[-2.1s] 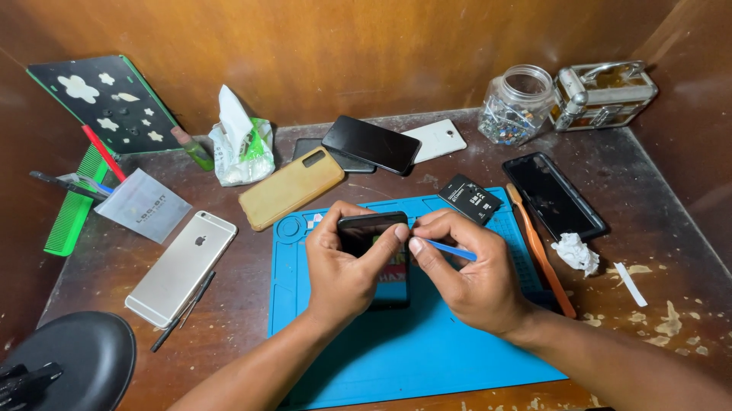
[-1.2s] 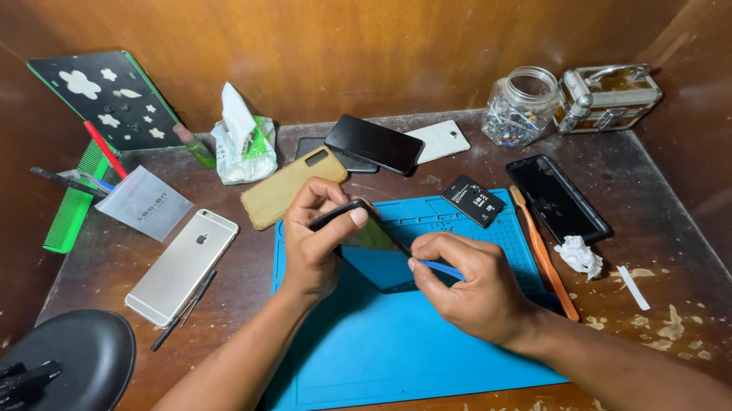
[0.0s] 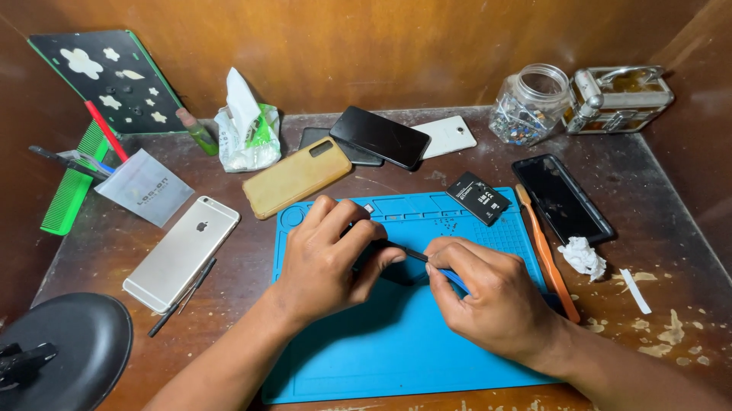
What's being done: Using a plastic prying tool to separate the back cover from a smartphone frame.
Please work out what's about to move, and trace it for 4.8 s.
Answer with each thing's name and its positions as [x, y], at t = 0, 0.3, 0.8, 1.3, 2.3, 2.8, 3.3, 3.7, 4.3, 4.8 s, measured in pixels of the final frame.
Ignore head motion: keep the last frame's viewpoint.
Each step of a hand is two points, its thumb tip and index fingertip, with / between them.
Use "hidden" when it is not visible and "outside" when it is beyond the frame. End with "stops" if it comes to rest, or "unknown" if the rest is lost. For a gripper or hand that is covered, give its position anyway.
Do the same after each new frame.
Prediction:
blue plastic pry tool: [451, 277] [453, 276] [458, 268] [466, 261] [457, 251] [457, 253] [453, 255] [451, 251] [448, 236] [430, 246]
left hand: [403, 251]/[377, 238] [400, 248]/[374, 238] [394, 244]/[371, 237] [402, 243]/[376, 240] [417, 252]/[388, 251] [418, 254]/[388, 253] [416, 252]/[390, 253] stops
right hand: [433, 267]/[432, 270] [436, 265]/[437, 268] [432, 261]/[437, 265] [445, 252]/[449, 259] [435, 245]/[428, 245] [434, 247]/[427, 247] [433, 249]/[421, 250] [429, 248]/[424, 243] [430, 239]/[420, 240] [420, 244]/[412, 243]

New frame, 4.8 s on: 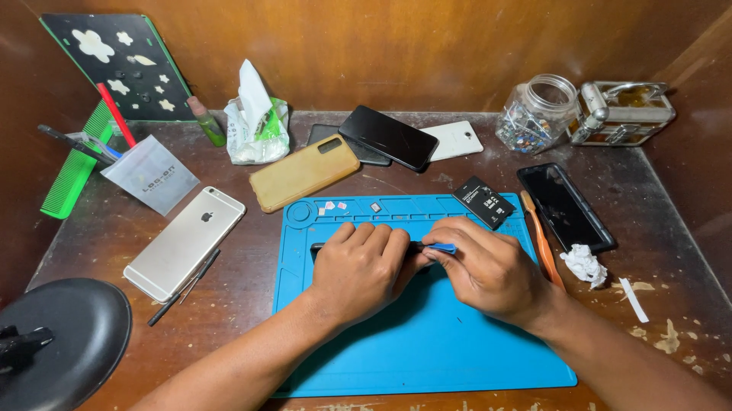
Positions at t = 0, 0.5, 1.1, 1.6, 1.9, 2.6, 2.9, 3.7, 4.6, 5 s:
black smartphone: [382, 249] [381, 249] [381, 248] [379, 252] [379, 249] [379, 249] [389, 262] stops
blue plastic pry tool: [440, 247] [445, 247] [455, 245] [469, 255] [474, 253] [483, 223] [493, 223] [477, 224] [471, 241] [471, 246]
left hand: [419, 254]/[399, 249] [423, 252]/[396, 248] [425, 254]/[396, 248] [429, 253]/[399, 248] [428, 250]/[398, 243] [419, 238]/[391, 234] [429, 250]/[396, 252] [431, 248]/[398, 250] [432, 242]/[403, 250] [432, 244]/[398, 256]
right hand: [430, 243]/[423, 243] [430, 244]/[426, 242] [436, 239]/[433, 245] [438, 241]/[439, 247] [438, 238]/[439, 243] [457, 234]/[468, 209] [465, 228]/[454, 230] [451, 229]/[454, 223] [443, 241]/[448, 238] [442, 244]/[453, 242]

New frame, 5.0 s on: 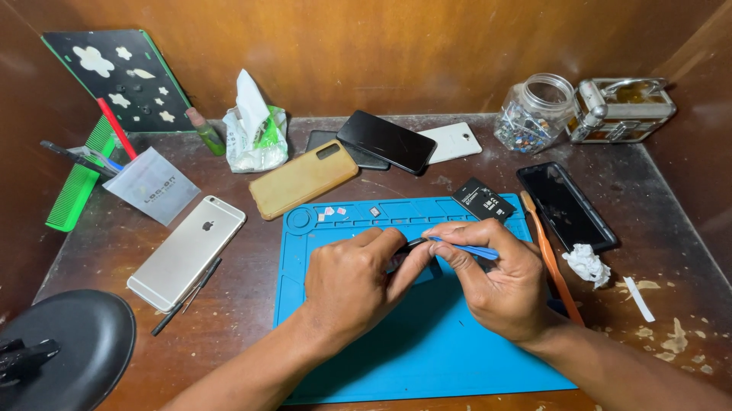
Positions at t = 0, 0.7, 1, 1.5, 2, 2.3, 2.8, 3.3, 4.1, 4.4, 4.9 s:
blue plastic pry tool: [468, 249] [467, 243] [468, 246] [469, 253] [467, 252] [476, 233] [465, 234] [464, 235] [461, 236] [459, 243] [455, 246]
left hand: [429, 248]/[395, 260] [428, 248]/[390, 253] [429, 248]/[394, 260] [429, 249]/[394, 261] [426, 242]/[395, 256] [408, 229]/[388, 237] [410, 235]/[389, 240] [414, 237]/[393, 246] [416, 236]/[401, 236] [418, 234]/[394, 234] [407, 225]/[389, 228]
right hand: [439, 248]/[450, 246] [442, 248]/[449, 242] [441, 249]/[449, 245] [441, 253]/[446, 250] [439, 251]/[443, 244] [455, 233]/[459, 229] [443, 237]/[441, 228] [443, 237]/[442, 231] [434, 232]/[439, 232] [430, 238]/[435, 239] [430, 238]/[435, 242]

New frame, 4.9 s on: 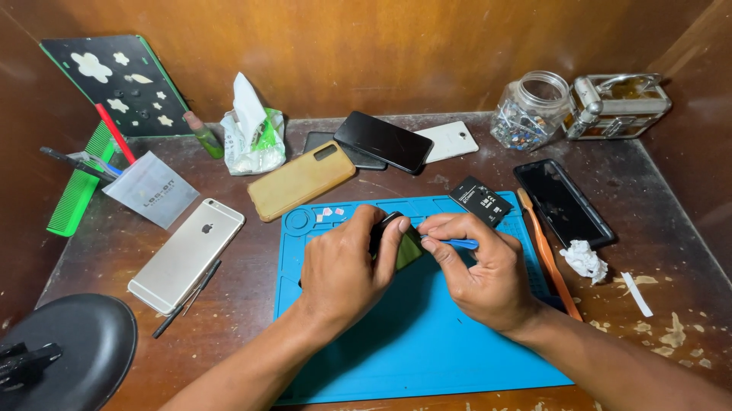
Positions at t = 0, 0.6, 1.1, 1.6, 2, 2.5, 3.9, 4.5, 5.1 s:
blue plastic pry tool: [451, 242] [458, 234] [456, 239] [448, 244] [446, 240] [451, 230] [450, 244] [462, 230] [460, 228]
left hand: [403, 222]/[386, 226] [422, 238]/[391, 215] [418, 261]/[388, 206] [432, 256]/[384, 224] [430, 261]/[380, 225] [432, 261]/[382, 224] [428, 275]/[370, 235] [445, 262]/[386, 237] [445, 257]/[394, 242]
right hand: [426, 235]/[431, 238] [434, 229]/[439, 231] [432, 231]/[436, 233] [430, 236]/[430, 238] [430, 235]/[429, 235] [431, 234]/[429, 230] [431, 247]/[421, 243] [443, 235]/[435, 227] [440, 233]/[433, 229]

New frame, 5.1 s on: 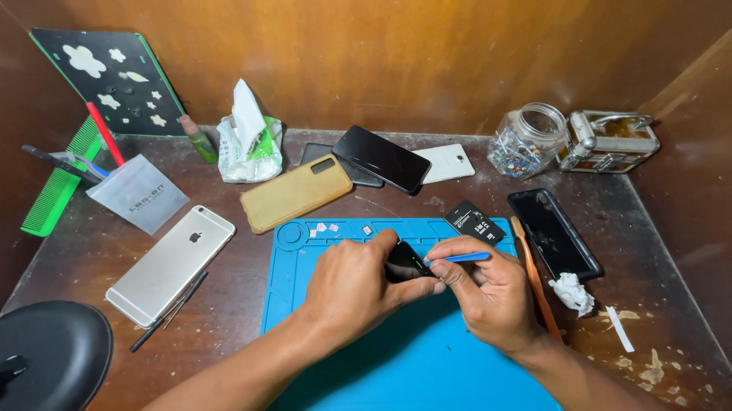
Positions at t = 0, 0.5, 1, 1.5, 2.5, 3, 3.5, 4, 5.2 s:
black smartphone: [375, 281] [367, 276] [369, 276] [376, 295] [382, 303] [383, 310] [382, 307] [380, 297] [379, 277]
blue plastic pry tool: [457, 258] [455, 265] [461, 263] [456, 277] [445, 261] [440, 257] [441, 244] [445, 249] [450, 258]
left hand: [440, 285]/[389, 265] [430, 276]/[378, 262] [427, 274]/[373, 266] [438, 297]/[381, 283] [441, 307]/[399, 277] [440, 318]/[400, 286] [443, 324]/[403, 286] [431, 304]/[393, 270] [413, 220]/[388, 235]
right hand: [437, 263]/[430, 257] [432, 263]/[427, 265] [436, 262]/[428, 263] [424, 277]/[423, 265] [416, 265]/[417, 263] [415, 260]/[412, 261] [421, 252]/[414, 253] [420, 257]/[415, 251] [423, 254]/[421, 253]

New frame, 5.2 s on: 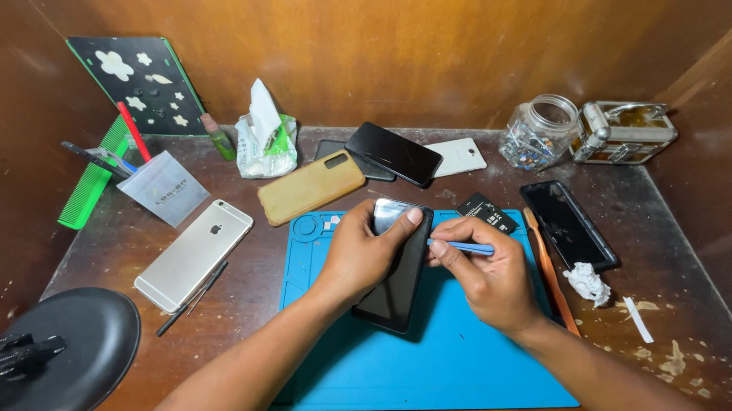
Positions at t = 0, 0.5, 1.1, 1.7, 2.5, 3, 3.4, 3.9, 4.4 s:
black smartphone: [392, 266] [385, 245] [390, 225] [385, 222] [389, 222] [395, 230] [399, 233] [408, 241] [415, 246]
blue plastic pry tool: [462, 247] [447, 265] [459, 250] [452, 260] [462, 260] [462, 298] [465, 304] [453, 325] hidden
left hand: [425, 209]/[401, 226] [393, 191]/[388, 205] [439, 221]/[397, 191] [427, 216]/[388, 202] [429, 206]/[384, 192] [413, 229]/[393, 206] [407, 223]/[399, 202] [401, 219]/[389, 170] [395, 211]/[401, 175]
right hand: [435, 243]/[433, 242] [418, 266]/[422, 267] [433, 250]/[433, 247] [425, 261]/[427, 257] [436, 260]/[437, 259] [432, 283]/[437, 283] [430, 292]/[439, 281] [418, 313]/[424, 294] [411, 313]/[416, 295]

